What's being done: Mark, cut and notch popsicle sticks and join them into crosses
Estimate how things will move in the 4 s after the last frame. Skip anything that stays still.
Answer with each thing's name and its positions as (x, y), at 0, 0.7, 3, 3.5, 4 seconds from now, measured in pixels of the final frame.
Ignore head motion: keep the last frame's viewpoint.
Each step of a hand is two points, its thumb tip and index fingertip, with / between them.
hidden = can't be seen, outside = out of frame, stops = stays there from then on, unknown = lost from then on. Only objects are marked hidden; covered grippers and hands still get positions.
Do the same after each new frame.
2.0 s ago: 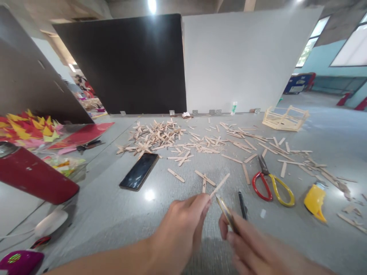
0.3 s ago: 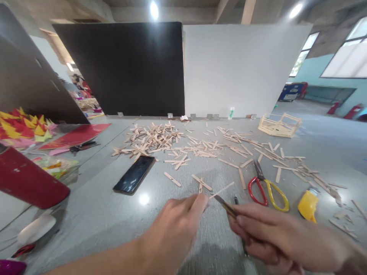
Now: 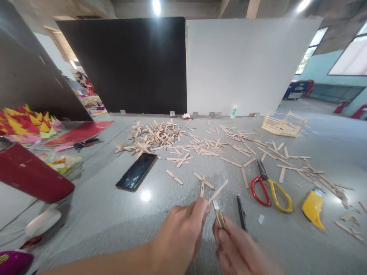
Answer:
wooden popsicle stick: (217, 192) (222, 196) (216, 180) (218, 186) (227, 198)
gold metal utility knife: (220, 218) (230, 210) (223, 209) (230, 215) (238, 217)
left hand: (196, 212)/(204, 227) (190, 225)/(207, 225) (201, 200)/(204, 215) (202, 207)/(207, 223) (202, 216)/(213, 223)
right hand: (217, 223)/(218, 240) (223, 221)/(243, 238) (219, 232)/(233, 252) (229, 232)/(227, 254) (245, 234)/(260, 257)

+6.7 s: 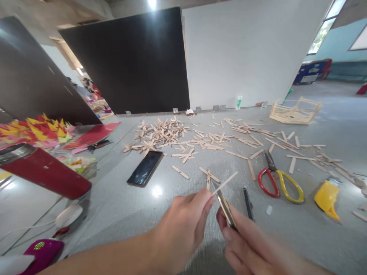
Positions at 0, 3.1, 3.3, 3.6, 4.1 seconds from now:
wooden popsicle stick: (223, 185) (221, 183) (215, 182) (219, 185) (218, 181)
left hand: (209, 200)/(206, 219) (210, 197)/(210, 216) (197, 201)/(203, 214) (199, 204)/(204, 216) (200, 200)/(206, 216)

